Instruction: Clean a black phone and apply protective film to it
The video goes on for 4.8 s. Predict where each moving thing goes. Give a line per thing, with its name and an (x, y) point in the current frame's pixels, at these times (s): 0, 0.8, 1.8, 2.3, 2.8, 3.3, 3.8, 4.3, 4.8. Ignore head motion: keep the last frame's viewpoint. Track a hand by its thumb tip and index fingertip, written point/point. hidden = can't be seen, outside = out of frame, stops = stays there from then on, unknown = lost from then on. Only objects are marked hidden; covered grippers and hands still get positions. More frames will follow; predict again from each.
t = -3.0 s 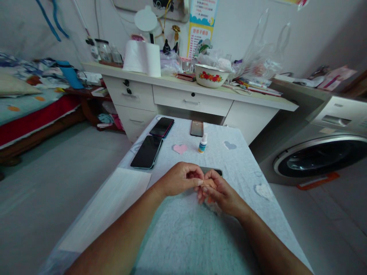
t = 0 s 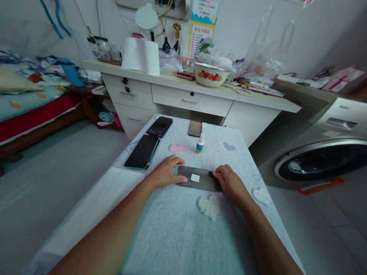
left hand: (186, 180)/(185, 167) (186, 185)/(186, 168) (181, 188)/(186, 168) stops

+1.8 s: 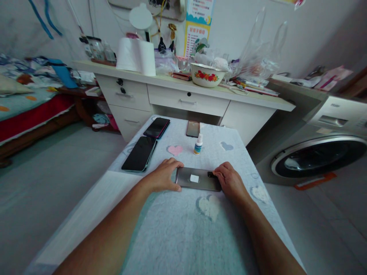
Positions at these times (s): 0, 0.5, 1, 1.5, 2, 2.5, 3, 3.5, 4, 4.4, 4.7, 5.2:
small orange cleaning cloth: (215, 173) (216, 173) (218, 173) hidden hidden hidden (218, 173) (217, 180) (209, 179) (214, 179) (217, 179) (219, 174)
right hand: (217, 172)/(213, 175) (213, 173)/(209, 176) (218, 172)/(216, 174) (212, 170)/(208, 174) (218, 171)/(215, 175) (211, 171)/(208, 174) (220, 172)/(217, 176) (218, 178)/(217, 184) (210, 179)/(208, 183) (217, 179)/(212, 182) (221, 178)/(217, 181) (220, 175)/(218, 177)

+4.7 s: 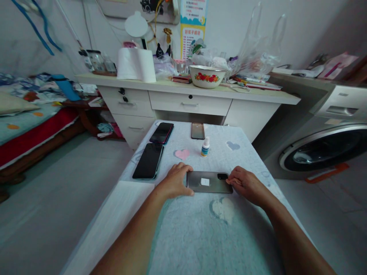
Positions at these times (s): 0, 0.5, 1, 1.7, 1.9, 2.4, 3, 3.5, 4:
small orange cleaning cloth: (229, 181) (230, 176) (229, 176) (223, 176) hidden hidden hidden (219, 180) (227, 182)
right hand: (233, 181)/(228, 184) (232, 176)/(229, 179) (233, 176)/(228, 177) (226, 175)/(222, 178) (223, 175)/(218, 178) (229, 173)/(226, 177) (221, 174)/(217, 178) (222, 181)/(217, 183) (229, 181)/(226, 184)

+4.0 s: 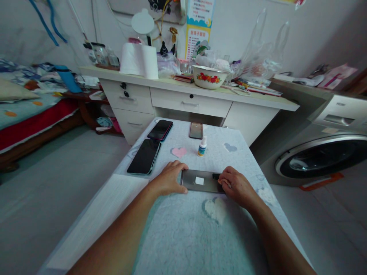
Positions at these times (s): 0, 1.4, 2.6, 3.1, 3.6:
right hand: (223, 181)/(219, 184) (224, 175)/(221, 177) (223, 173)/(219, 176) stops

